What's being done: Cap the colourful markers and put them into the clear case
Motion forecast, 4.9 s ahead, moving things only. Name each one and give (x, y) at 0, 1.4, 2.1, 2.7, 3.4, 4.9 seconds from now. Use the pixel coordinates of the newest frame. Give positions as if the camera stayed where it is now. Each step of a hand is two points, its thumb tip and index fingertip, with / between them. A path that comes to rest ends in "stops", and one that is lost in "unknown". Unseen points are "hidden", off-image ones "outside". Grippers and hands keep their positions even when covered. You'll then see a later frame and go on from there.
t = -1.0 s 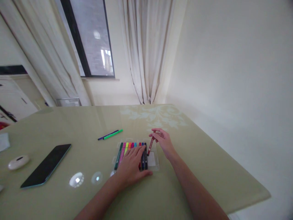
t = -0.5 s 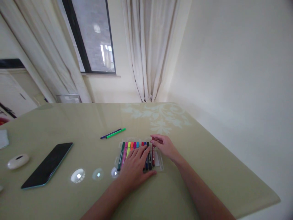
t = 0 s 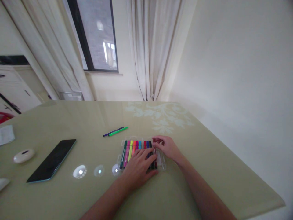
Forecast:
bright green marker: (119, 131) (146, 138) (159, 148) (156, 153) stops
dark purple marker: (113, 131) (113, 131) (113, 131) (113, 131) (116, 134) (157, 152)
left hand: (156, 172)/(158, 155) (140, 144)/(142, 142) (155, 170)/(155, 150) (159, 172)/(159, 158) (112, 137)/(113, 136) (152, 164)/(159, 156)
right hand: (152, 144)/(151, 140) (154, 135)/(151, 140) (158, 137)/(157, 135) (155, 145)/(154, 145) (156, 138)/(155, 139) (157, 139)/(155, 136)

